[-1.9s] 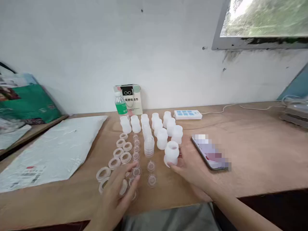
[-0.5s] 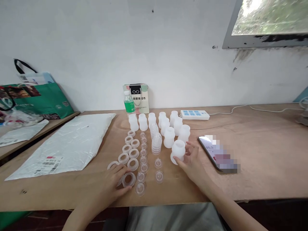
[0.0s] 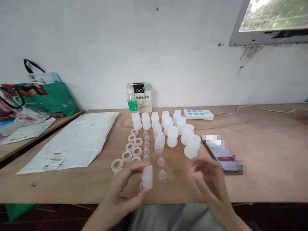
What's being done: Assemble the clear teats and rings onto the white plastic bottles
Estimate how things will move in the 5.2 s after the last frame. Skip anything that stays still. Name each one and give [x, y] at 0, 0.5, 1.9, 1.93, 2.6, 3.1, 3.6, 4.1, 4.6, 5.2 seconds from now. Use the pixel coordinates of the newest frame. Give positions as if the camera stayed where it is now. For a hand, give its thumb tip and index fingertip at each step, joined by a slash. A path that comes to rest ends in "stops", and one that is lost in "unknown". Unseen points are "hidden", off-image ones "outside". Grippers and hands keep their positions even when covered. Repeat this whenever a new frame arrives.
translucent screw ring: [148, 177] [188, 169] [174, 165] [173, 164] [169, 153] [171, 153] [174, 156] [172, 159] [172, 158] [174, 157]
clear teat: [162, 175] [162, 175] [172, 165] [172, 164] [168, 153] [169, 153] [171, 157] stops
left hand: [145, 185]/[146, 166] [162, 180]/[167, 171] [170, 170]/[178, 169] [170, 168]/[178, 167] [168, 150]/[169, 153] [167, 149]/[169, 152] [167, 155]/[173, 158] [168, 154]/[171, 160] [170, 155]/[171, 161] [172, 156]/[174, 159]
right hand: [196, 173]/[199, 160] [180, 173]/[187, 166] [176, 166]/[172, 158] [176, 163]/[172, 156] [167, 154]/[167, 148] [171, 152]/[172, 150] [173, 159]/[169, 150] [164, 170]/[163, 159] [161, 162]/[164, 153] [164, 165]/[168, 154]

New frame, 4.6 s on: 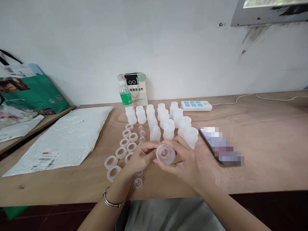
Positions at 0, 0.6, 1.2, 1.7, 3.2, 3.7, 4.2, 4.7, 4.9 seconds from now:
white plastic bottle: [191, 138] [191, 138] [191, 138] [191, 138] [154, 144] [151, 145] [165, 155] [173, 158] [176, 157]
translucent screw ring: [166, 155] [169, 153] [217, 131] [190, 139] [170, 132] [166, 127] [182, 144] [188, 148] [190, 147]
clear teat: [165, 153] [167, 152] [223, 131] [193, 140] [173, 130] [170, 124] [187, 141] [193, 145] [196, 144]
left hand: [165, 150]/[167, 156] [168, 151]/[170, 154] [162, 145]/[166, 144] [163, 147]/[168, 146] [157, 146]/[157, 137] [152, 145]/[154, 136] [170, 163]/[169, 143] [178, 166]/[177, 145] [181, 167]/[177, 145]
right hand: [156, 159]/[158, 148] [160, 161]/[163, 149] [205, 134]/[212, 124] [183, 149]/[183, 138] [186, 142]/[174, 129] [180, 142]/[176, 129] [176, 147]/[171, 135] [181, 145]/[177, 146] [183, 142]/[180, 144]

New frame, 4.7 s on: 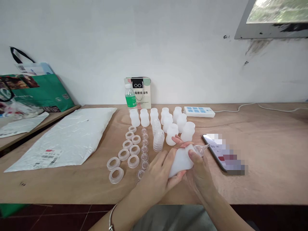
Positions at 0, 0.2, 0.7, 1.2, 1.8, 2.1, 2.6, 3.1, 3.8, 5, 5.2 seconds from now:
white plastic bottle: [180, 162] [182, 161] [187, 161] [184, 167] [181, 169] [182, 167] [177, 163] [138, 113] [152, 108] [154, 108] [154, 108]
translucent screw ring: [194, 153] [196, 152] [199, 147] [176, 150] [174, 150] [175, 148] [174, 146] [125, 103] [152, 102] [154, 103] [154, 103]
clear teat: [199, 150] [202, 149] [204, 142] [173, 144] [172, 142] [173, 141] [173, 139] [119, 99] hidden hidden hidden
clear dome cap: [158, 135] [158, 135] [160, 135] [163, 132] [171, 139] [172, 140] [173, 139] [118, 98] [151, 98] [154, 99] [154, 99]
left hand: [183, 171]/[182, 149] [186, 172]/[182, 150] [165, 137]/[162, 132] [167, 137]/[167, 124] [172, 147]/[177, 132] [174, 149]/[178, 134] [176, 153]/[177, 130] [139, 114]/[134, 101] [154, 101]/[152, 99] [158, 142]/[159, 131] [161, 141]/[161, 130]
right hand: [187, 149]/[183, 151] [188, 147]/[185, 148] [192, 140]/[191, 142] [176, 161]/[175, 147] [176, 159]/[172, 150] [176, 157]/[180, 145] [170, 162]/[177, 141] [184, 157]/[194, 139] [200, 148]/[201, 141] [181, 149]/[180, 151] [185, 146]/[184, 144]

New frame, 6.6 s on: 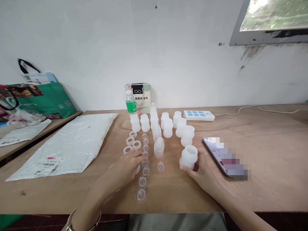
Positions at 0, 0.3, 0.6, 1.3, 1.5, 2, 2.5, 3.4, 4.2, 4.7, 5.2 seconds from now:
white plastic bottle: [188, 158] [199, 148] stops
translucent screw ring: [135, 168] [135, 168] [134, 168] [172, 174] [174, 166] [168, 162] [167, 162] [168, 163] [167, 166] [166, 164] [169, 164]
clear teat: [161, 167] [161, 167] [161, 166] [172, 173] [173, 166] [166, 161] [164, 162] [163, 162] [165, 164] [166, 163] [169, 164]
left hand: [136, 165]/[150, 163] [136, 172]/[142, 161] [135, 170]/[140, 163] [172, 185]/[174, 167] [174, 177]/[175, 161] [160, 160]/[166, 161] [154, 163]/[159, 167] [156, 163]/[159, 161] [163, 166]/[164, 167] [163, 173]/[171, 169] [167, 173]/[173, 169]
right hand: [182, 165]/[190, 151] [182, 186]/[183, 174] [163, 171]/[159, 164] [170, 178]/[167, 168] [178, 170]/[171, 162] [169, 162]/[170, 156] [166, 167]/[166, 155] [170, 168]/[167, 156] [160, 176]/[162, 164] [174, 167]/[162, 154] [171, 164]/[168, 163]

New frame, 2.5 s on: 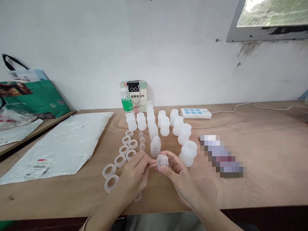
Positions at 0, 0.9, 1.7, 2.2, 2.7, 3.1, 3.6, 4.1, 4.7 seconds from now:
clear teat: [159, 162] [158, 161] [161, 164] [162, 163] [165, 163] [165, 165] [165, 164] [168, 160] [168, 162]
left hand: [149, 163]/[155, 167] [151, 162]/[154, 161] [158, 166]/[160, 167] [159, 173]/[167, 168] [162, 173]/[168, 168] [163, 175]/[167, 153] [166, 172]/[171, 157] [168, 169]/[172, 153] [169, 171]/[171, 154]
right hand: [161, 166]/[162, 154] [165, 168]/[162, 155] [156, 176]/[158, 163] [169, 167]/[158, 153] [166, 164]/[164, 162] [167, 162]/[169, 165] [169, 161]/[171, 166] [173, 159]/[175, 165] [173, 160]/[169, 160]

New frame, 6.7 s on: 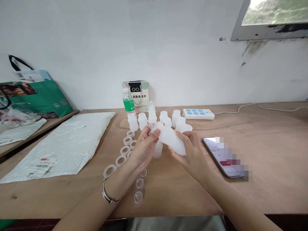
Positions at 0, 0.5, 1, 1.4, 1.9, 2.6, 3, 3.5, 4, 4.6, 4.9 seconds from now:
white plastic bottle: [172, 141] [175, 144] [173, 145] [176, 146] [178, 144] [174, 155] [177, 164] [175, 161] [190, 138] [178, 149] [176, 151]
translucent screw ring: [158, 130] [157, 135] [155, 136] [156, 139] [162, 131] [155, 144] [156, 153] [155, 150] [181, 121] [161, 136] [160, 137]
clear teat: [153, 127] [151, 131] [149, 133] [150, 136] [157, 128] [149, 141] [149, 150] [149, 147] [178, 113] [157, 131] [154, 132]
clear dome cap: [158, 146] [158, 146] [158, 146] [158, 146] [158, 146] hidden hidden hidden [157, 144] [136, 121] [152, 131]
left hand: [161, 129]/[159, 124] [157, 132]/[159, 126] [157, 137]/[157, 132] [159, 141]/[159, 135] [151, 134]/[147, 118] [160, 148]/[157, 143] [162, 160]/[157, 150] [158, 168]/[157, 147] [163, 149]/[160, 138] [135, 123]/[133, 114] [158, 139]/[152, 119]
right hand: [173, 148]/[172, 133] [178, 147]/[171, 144] [174, 152]/[173, 140] [177, 151]/[176, 144] [175, 152]/[183, 139] [171, 164]/[175, 146] [181, 168]/[178, 158] [182, 164]/[176, 154] [197, 137]/[187, 138] [179, 150]/[177, 144] [176, 153]/[174, 146]

